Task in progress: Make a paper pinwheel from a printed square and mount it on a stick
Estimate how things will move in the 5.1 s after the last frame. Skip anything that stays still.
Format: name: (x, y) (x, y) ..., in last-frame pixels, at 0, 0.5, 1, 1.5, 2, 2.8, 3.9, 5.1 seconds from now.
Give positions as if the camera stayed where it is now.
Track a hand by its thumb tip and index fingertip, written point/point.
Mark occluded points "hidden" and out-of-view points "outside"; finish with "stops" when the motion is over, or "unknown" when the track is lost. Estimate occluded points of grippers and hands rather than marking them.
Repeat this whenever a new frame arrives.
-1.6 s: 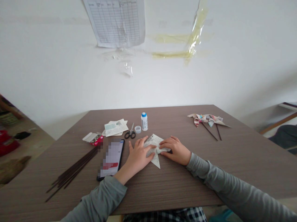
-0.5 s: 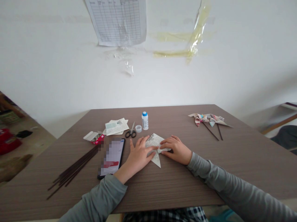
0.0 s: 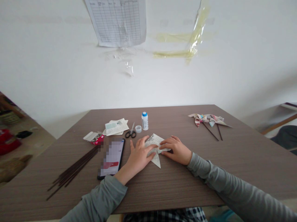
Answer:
glue bottle with blue top: (145, 121) (145, 121) (145, 121) (145, 121) (145, 121) (145, 121) (145, 121) (159, 123)
left hand: (151, 152)/(156, 148) (151, 152)/(156, 148) (151, 152)/(155, 147) (151, 152)/(154, 144) (145, 147)/(149, 144) (149, 154)/(151, 139) (149, 154)/(150, 145) (148, 155)/(150, 146)
right hand: (161, 153)/(157, 152) (161, 153)/(158, 152) (161, 153)/(158, 151) (160, 153)/(157, 150) (159, 152)/(157, 151) (162, 152)/(156, 149) (151, 126)/(149, 119) (155, 124)/(157, 119)

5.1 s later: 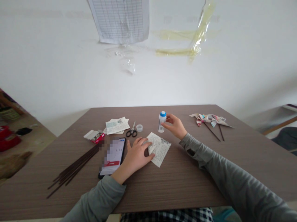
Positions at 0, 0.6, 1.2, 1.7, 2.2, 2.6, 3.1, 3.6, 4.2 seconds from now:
glue bottle with blue top: (162, 122) (166, 127) (167, 127) (168, 128) (170, 132) (170, 131) (163, 136) stops
left hand: (151, 155)/(153, 145) (152, 155)/(153, 145) (153, 155)/(154, 144) (154, 155)/(154, 145) (156, 158)/(155, 146) stops
right hand: (158, 124)/(161, 118) (162, 129)/(166, 122) (171, 132)/(160, 128) (173, 131)/(162, 130) (171, 131)/(163, 125) (163, 136)/(165, 135) (156, 143)/(160, 141) stops

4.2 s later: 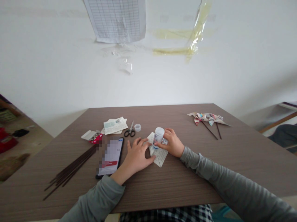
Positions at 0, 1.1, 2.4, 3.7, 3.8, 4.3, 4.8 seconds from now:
glue bottle with blue top: (158, 137) (160, 136) (168, 125) (166, 127) (164, 125) (150, 118) (145, 119)
left hand: (153, 157)/(153, 146) (153, 158)/(153, 147) (154, 158)/(152, 147) (152, 156)/(152, 147) (152, 156)/(152, 146) (144, 157)/(146, 145) (143, 157)/(145, 145)
right hand: (153, 143)/(157, 142) (153, 141)/(157, 140) (166, 129)/(161, 125) (162, 130)/(165, 123) (161, 128)/(163, 123) (148, 123)/(150, 118) (144, 124)/(144, 118)

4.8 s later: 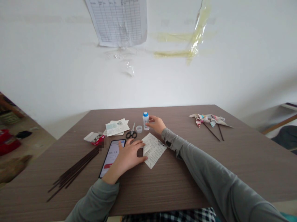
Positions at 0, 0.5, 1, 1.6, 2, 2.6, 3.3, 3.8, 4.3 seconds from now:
left hand: (144, 157)/(145, 146) (143, 157)/(146, 146) (151, 156)/(152, 146) (152, 155)/(153, 145) (153, 155)/(153, 145) (152, 156)/(154, 145) (153, 158)/(156, 142) (154, 158)/(157, 145) (155, 158)/(158, 148)
right hand: (145, 125)/(144, 120) (151, 127)/(150, 118) (162, 150)/(160, 149) (161, 162)/(161, 156) (161, 160)/(159, 155) (164, 152)/(159, 154) (163, 148)/(161, 149) stops

